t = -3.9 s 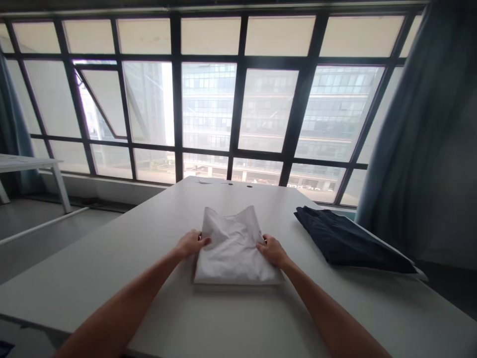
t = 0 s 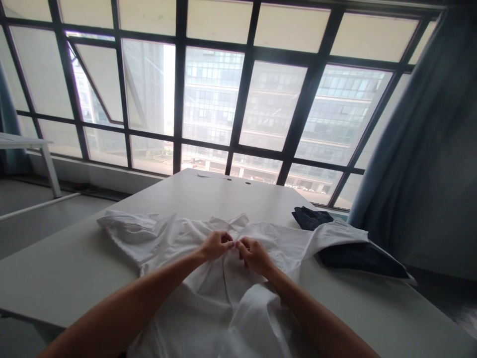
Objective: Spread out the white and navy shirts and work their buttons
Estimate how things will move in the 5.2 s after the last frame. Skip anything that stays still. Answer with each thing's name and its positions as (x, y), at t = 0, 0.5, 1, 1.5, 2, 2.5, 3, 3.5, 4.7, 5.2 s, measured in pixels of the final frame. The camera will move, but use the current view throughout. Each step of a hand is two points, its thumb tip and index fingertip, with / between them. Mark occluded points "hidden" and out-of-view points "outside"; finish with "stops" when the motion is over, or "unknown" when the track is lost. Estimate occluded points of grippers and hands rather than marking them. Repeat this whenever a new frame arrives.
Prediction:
white long-sleeved button shirt: (220, 283) (218, 283) (219, 284) (219, 284) (220, 279) (219, 281) (220, 281) (218, 262) (194, 244) (186, 235)
left hand: (235, 243)/(233, 245) (235, 248)/(234, 245) (233, 244)/(232, 245) (233, 243)/(235, 248) (221, 226)/(218, 227) (234, 253)/(230, 257) (232, 253)/(235, 256) (202, 215)/(199, 213) (203, 250)/(195, 242) (214, 252)/(209, 234)
right hand: (237, 242)/(237, 253) (232, 245)/(235, 253) (233, 244)/(236, 253) (241, 246)/(240, 250) (236, 239)/(244, 251) (235, 252)/(237, 260) (240, 252)/(240, 258) (251, 240)/(252, 245) (274, 243)/(275, 241) (255, 252)/(253, 239)

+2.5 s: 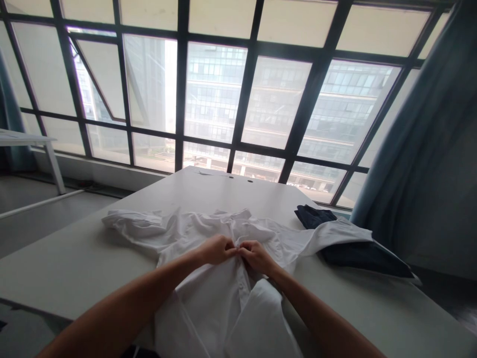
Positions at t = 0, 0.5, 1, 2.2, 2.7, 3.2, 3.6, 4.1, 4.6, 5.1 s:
white long-sleeved button shirt: (222, 278) (223, 278) (221, 259) (193, 241) (183, 232) (183, 238) (222, 278) (224, 285) (226, 286) (229, 287)
left hand: (236, 251)/(233, 255) (234, 251)/(237, 254) (204, 213)/(202, 211) (205, 248)/(198, 239) (216, 249)/(211, 232) (217, 250)/(212, 235) (227, 232)/(223, 235) (221, 228)/(220, 231) (225, 230)/(220, 232) (211, 239)/(214, 234)
right hand: (238, 250)/(240, 258) (243, 250)/(242, 256) (253, 239)/(254, 244) (276, 242)/(278, 240) (257, 250)/(255, 238) (263, 238)/(261, 233) (251, 240)/(254, 249) (254, 236)/(256, 242) (247, 240)/(247, 236) (263, 241)/(265, 237)

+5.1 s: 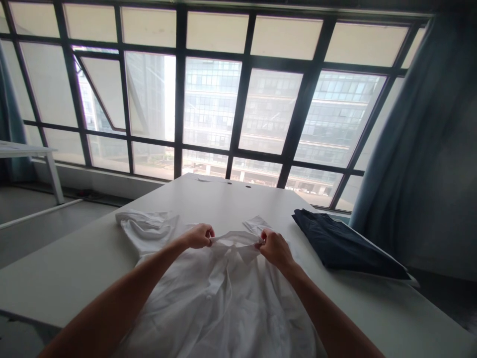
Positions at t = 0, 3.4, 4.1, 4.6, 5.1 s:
white long-sleeved button shirt: (227, 293) (164, 214) stops
navy polo shirt: (343, 247) (342, 238) (254, 249) (237, 267) (225, 272)
left hand: (209, 245)/(212, 240) (199, 238)/(193, 229) (211, 236)/(209, 232) (218, 245)/(218, 225) (181, 245)/(188, 251)
right hand: (259, 245)/(261, 241) (332, 241)/(332, 241) (260, 245)/(267, 237) (246, 268)/(239, 250) (257, 243)/(258, 233)

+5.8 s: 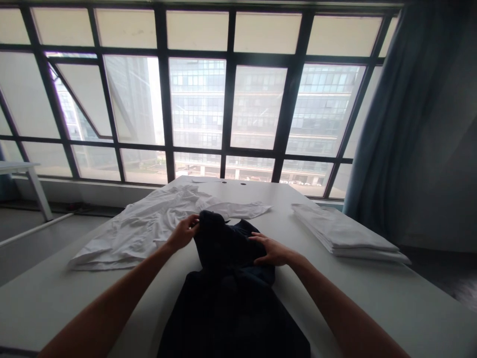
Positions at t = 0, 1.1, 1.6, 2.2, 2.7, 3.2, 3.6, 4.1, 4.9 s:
navy polo shirt: (233, 293) (250, 298) (248, 287) (240, 294) (242, 296) stops
left hand: (204, 225)/(204, 222) (188, 229)/(193, 230) (184, 216)/(187, 214) (230, 258)/(230, 255) (239, 257)/(238, 251) (235, 254)/(237, 253) (234, 255)/(236, 255) (233, 256)/(235, 258) (234, 257)/(235, 260)
right hand: (257, 265)/(248, 239) (289, 248)/(286, 247) (292, 230)/(289, 224) (235, 249)/(244, 257) (239, 247)/(241, 253) (241, 253)/(240, 255) (243, 254)/(242, 258) (241, 255)/(240, 258) (244, 251)/(245, 255)

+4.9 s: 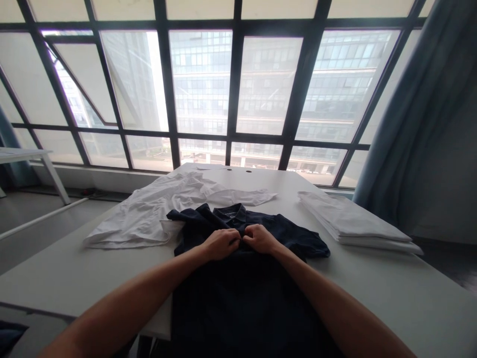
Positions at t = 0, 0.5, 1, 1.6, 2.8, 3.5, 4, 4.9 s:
left hand: (237, 242)/(238, 245) (236, 256)/(234, 259) (231, 236)/(228, 238) (223, 225)/(215, 232) (231, 219)/(228, 223) (224, 220)/(223, 218) (230, 223)/(224, 227) (235, 246)/(238, 240)
right hand: (247, 237)/(248, 240) (246, 231)/(246, 230) (242, 232)/(250, 244) (255, 233)/(250, 224) (242, 238)/(247, 236) (258, 221)/(262, 219) (269, 209)/(275, 218) (240, 242)/(243, 243)

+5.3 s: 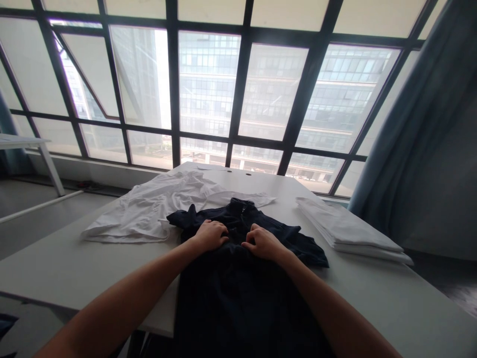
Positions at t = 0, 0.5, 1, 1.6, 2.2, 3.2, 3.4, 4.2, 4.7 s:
navy polo shirt: (244, 276) (244, 274) (245, 275) (243, 280) (244, 280) (244, 279) (244, 279) (249, 285) (156, 229)
left hand: (228, 238)/(229, 235) (235, 241)/(234, 240) (242, 256)/(244, 260) (238, 233)/(233, 237) (237, 233)/(233, 238) (239, 234)/(234, 237) (242, 233)/(238, 235) unknown
right hand: (242, 243)/(247, 246) (236, 239)/(242, 246) (240, 232)/(248, 237) (240, 233)/(239, 232) (246, 234)/(247, 239) (241, 231)/(247, 235) (241, 235)/(245, 239) (280, 243)/(284, 239) (240, 199)/(241, 199)

